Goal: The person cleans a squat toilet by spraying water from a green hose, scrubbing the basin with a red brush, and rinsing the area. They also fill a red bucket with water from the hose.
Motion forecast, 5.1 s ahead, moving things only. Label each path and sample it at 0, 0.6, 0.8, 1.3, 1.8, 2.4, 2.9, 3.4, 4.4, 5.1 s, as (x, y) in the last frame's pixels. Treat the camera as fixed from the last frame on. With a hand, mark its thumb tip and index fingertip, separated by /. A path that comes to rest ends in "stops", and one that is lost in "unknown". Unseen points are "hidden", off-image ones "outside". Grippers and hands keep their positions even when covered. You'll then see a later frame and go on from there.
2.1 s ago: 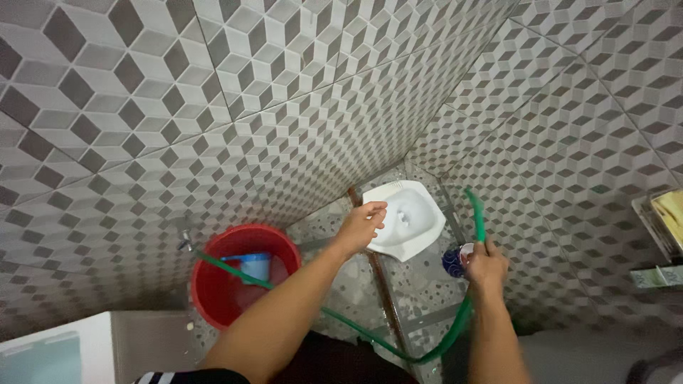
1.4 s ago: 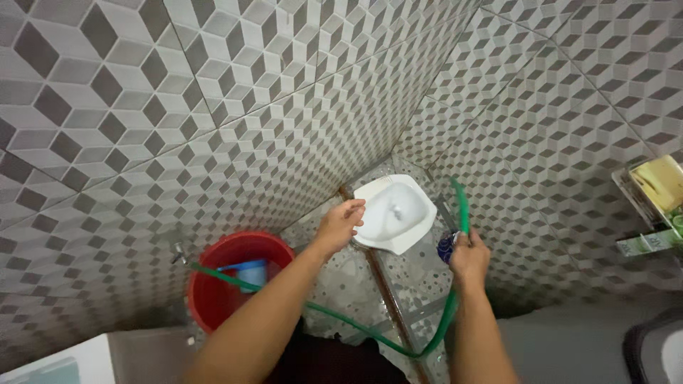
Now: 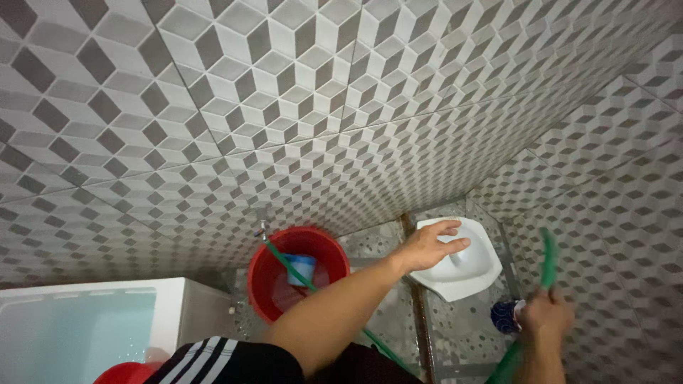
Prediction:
green hose: (505, 366) (503, 374) (505, 372) outside outside stops
right hand: (541, 286)/(546, 281) (545, 283)/(552, 277) (543, 287)/(547, 282) (545, 287)/(549, 284) (546, 285)/(557, 278) (542, 286)/(551, 281) (547, 290)/(551, 284) (546, 286)/(553, 281) (556, 289)/(559, 284) (560, 296)/(573, 290)

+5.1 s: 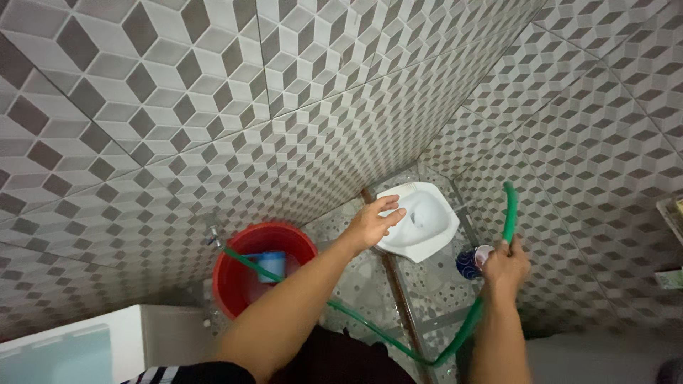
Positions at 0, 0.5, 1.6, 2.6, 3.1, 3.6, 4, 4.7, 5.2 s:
green hose: (458, 340) (458, 340) (458, 341) (471, 333) (481, 309) (484, 307) (481, 306) (459, 332) (459, 332)
right hand: (504, 242)/(514, 235) (503, 244)/(513, 238) (504, 245)/(506, 242) (501, 240)/(498, 241) (506, 229)/(513, 224) (504, 232)/(511, 226) (496, 232)/(505, 221) (486, 237)/(488, 234) (486, 240)/(494, 232)

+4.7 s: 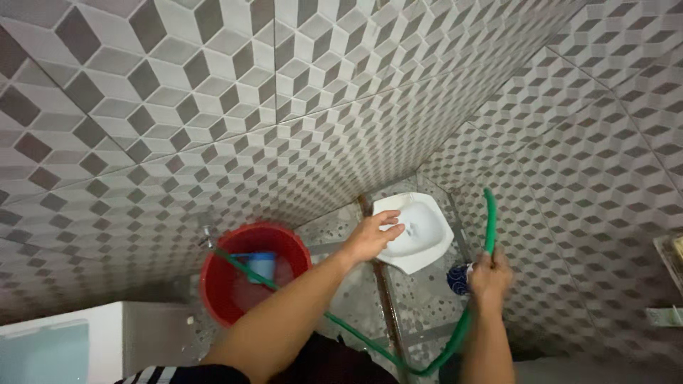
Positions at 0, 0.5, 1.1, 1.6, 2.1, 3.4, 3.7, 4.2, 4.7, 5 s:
green hose: (451, 346) (451, 346) (450, 344) (451, 350) (450, 358) (497, 344) (508, 241) (494, 341) (479, 356) (483, 353)
left hand: (402, 228)/(398, 213) (401, 226)/(398, 212) (402, 225)/(398, 213) (404, 225)/(401, 213) (409, 228)/(404, 215) (467, 239)/(461, 235) (480, 249)/(454, 224) (461, 250)/(442, 226) (453, 252)/(439, 224) (452, 252)/(437, 224)
right hand: (485, 253)/(487, 250) (485, 256)/(493, 248) (482, 256)/(489, 248) (484, 257)/(492, 250) (485, 257)/(491, 251) (520, 270)/(513, 275) (513, 258)/(505, 263) (514, 266)/(504, 270) (516, 272)/(521, 262) (516, 264)/(516, 257)

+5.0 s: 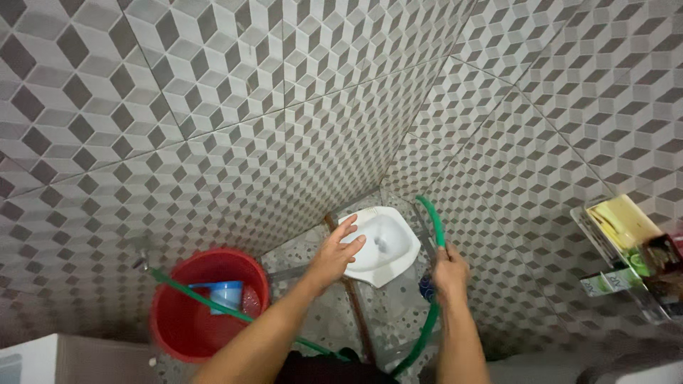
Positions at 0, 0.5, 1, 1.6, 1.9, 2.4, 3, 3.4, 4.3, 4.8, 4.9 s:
green hose: (419, 342) (433, 334) (450, 327) (461, 324) (457, 328) (450, 334) (467, 334) (466, 329) (466, 325) (466, 321) (471, 320)
left hand: (362, 238)/(353, 217) (382, 229)/(371, 210) (404, 222)/(388, 204) (432, 233)/(424, 223) (443, 255)/(433, 244) (435, 281)/(424, 265) (446, 266)/(436, 250) (450, 252)/(442, 237) (460, 247)/(452, 234) (467, 229)/(440, 208) (463, 226)/(435, 205)
right hand: (440, 249)/(443, 243) (454, 241)/(458, 233) (463, 237)/(456, 244) (467, 247)/(466, 251) (458, 256)/(452, 254) (465, 245)/(458, 238) (474, 246)/(466, 238) (480, 244)/(470, 237) (481, 243)/(475, 227) (488, 231)/(487, 226) (487, 234)/(483, 231)

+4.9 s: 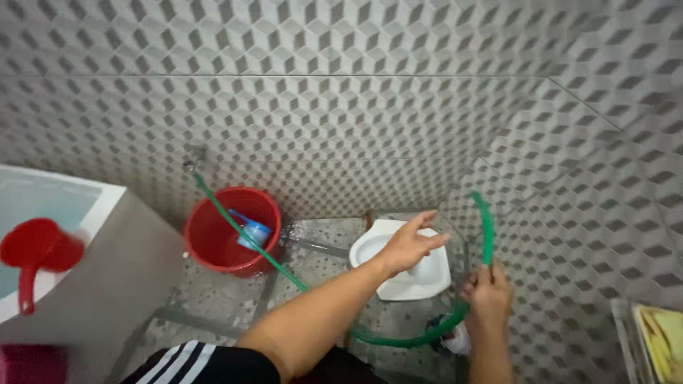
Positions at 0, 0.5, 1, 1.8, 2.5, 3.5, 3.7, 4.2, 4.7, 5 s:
green hose: (418, 341) (418, 343) (416, 345) (410, 349) stops
left hand: (446, 238)/(435, 213) (434, 227)/(428, 208) (417, 233)/(416, 217) (413, 240)/(420, 225) (413, 240)/(419, 225) (409, 243)/(417, 226) (409, 243)/(416, 227) (407, 241)/(414, 226) (395, 234)/(397, 225) (388, 227)/(389, 216)
right hand: (479, 268)/(477, 264) (479, 264)/(476, 263) (481, 269)/(477, 265) (484, 277)/(480, 271) (481, 276)/(475, 273) (478, 277)/(473, 272) (478, 276)/(472, 277) (478, 277)/(470, 277) (482, 281)/(476, 281) (476, 282)/(476, 272)

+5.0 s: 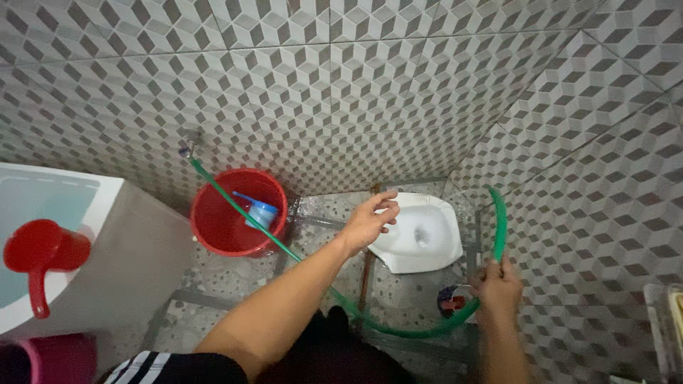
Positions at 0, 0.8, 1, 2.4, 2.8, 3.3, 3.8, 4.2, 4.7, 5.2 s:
green hose: (424, 333) (338, 251) (333, 245) (251, 202) (232, 198) (183, 172) (107, 137) (103, 120) (69, 116) (3, 104)
left hand: (396, 209)/(395, 196) (227, 155)/(230, 153) (200, 149)/(207, 152) (225, 136)/(219, 138) (212, 88)/(226, 90) (135, 25)/outside outside outside outside outside
right hand: (490, 262)/(489, 251) (361, 174)/(365, 169) (355, 168)/(370, 162) (246, 135)/(246, 145) (215, 134)/(221, 150) (196, 148)/(207, 146) (116, 76)/(131, 74) (126, 45)/(127, 22) (104, 37)/(104, 16) (141, 118)/(158, 101)

